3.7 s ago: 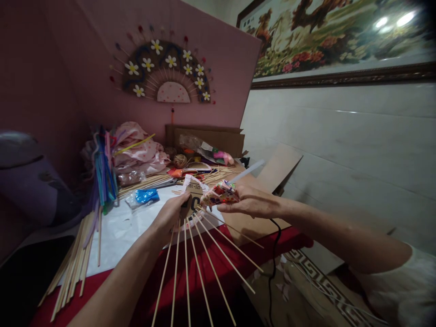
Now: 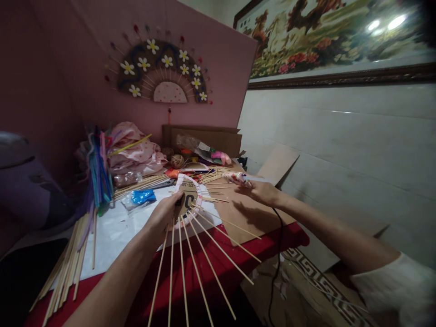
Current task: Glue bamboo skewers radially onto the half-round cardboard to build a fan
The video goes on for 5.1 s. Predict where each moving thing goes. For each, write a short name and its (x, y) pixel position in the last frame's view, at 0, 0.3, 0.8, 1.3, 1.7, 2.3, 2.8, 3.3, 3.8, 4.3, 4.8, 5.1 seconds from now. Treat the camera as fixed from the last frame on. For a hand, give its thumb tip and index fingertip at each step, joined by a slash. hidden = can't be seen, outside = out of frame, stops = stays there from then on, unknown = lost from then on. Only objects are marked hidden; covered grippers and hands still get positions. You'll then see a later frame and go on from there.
half-round cardboard fan with skewer ribs: (186, 198) (178, 193) (176, 192) (175, 191) (177, 192) (175, 197) (176, 201) (177, 201) (176, 199) (177, 199) (176, 202) (176, 203)
floral-patterned hot glue gun: (238, 180) (240, 189) (243, 190) stops
bamboo skewer: hidden hidden hidden hidden (207, 174) (214, 191) (214, 195) stops
left hand: (187, 192)/(193, 195) (177, 189)/(184, 189) (173, 187)/(181, 188) (173, 187)/(180, 185) (173, 187)/(181, 188) (177, 196)/(182, 192) (179, 201)/(182, 194) (182, 198)/(184, 194) stops
right hand: (235, 191)/(237, 190) (243, 193)/(240, 186) (230, 188)/(226, 188) (205, 197)/(204, 200) (210, 178)/(210, 181) (208, 192)/(210, 192) (204, 198)/(207, 197) (205, 196)/(206, 197) (205, 195)/(206, 196) (208, 195)/(206, 196) (204, 198)/(205, 198) (204, 198)/(205, 199)

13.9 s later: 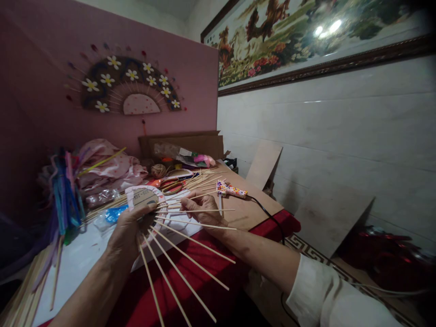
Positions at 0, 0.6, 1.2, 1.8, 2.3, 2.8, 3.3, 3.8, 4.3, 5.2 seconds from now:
bamboo skewer: (190, 198) (190, 199) (191, 199) (190, 199) (183, 196) (188, 201) (188, 207) (195, 213) (203, 220) (202, 225)
left hand: (156, 208)/(155, 201) (156, 208)/(155, 201) (156, 209)/(155, 201) (156, 208)/(155, 201) (151, 205)/(150, 200) (134, 200)/(140, 196) (141, 201)/(150, 195) (152, 200)/(157, 204) (156, 198)/(158, 207) (159, 199)/(160, 208)
right hand: (182, 200)/(183, 204) (183, 199)/(183, 203) (182, 199)/(183, 204) (181, 202)/(182, 208) (177, 208)/(177, 203) (179, 201)/(178, 205) (176, 201)/(177, 207) unknown

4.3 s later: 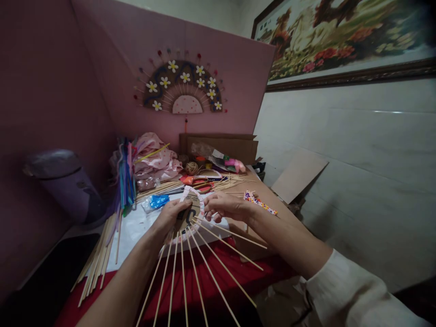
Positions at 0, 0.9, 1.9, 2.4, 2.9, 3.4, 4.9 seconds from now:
right hand: (206, 210)/(207, 210) (204, 217)/(208, 216) (203, 218)/(204, 219) (202, 217)/(203, 212) (203, 213)/(197, 197) (201, 219)/(192, 205) (201, 215)/(204, 202)

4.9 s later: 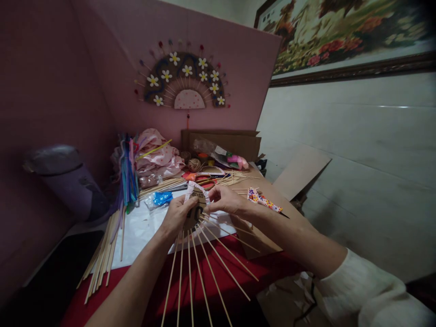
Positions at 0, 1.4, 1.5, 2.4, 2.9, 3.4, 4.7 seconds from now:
right hand: (206, 211)/(209, 198) (205, 214)/(202, 205) (207, 208)/(207, 205) (206, 209)/(211, 206) (204, 210)/(212, 209) stops

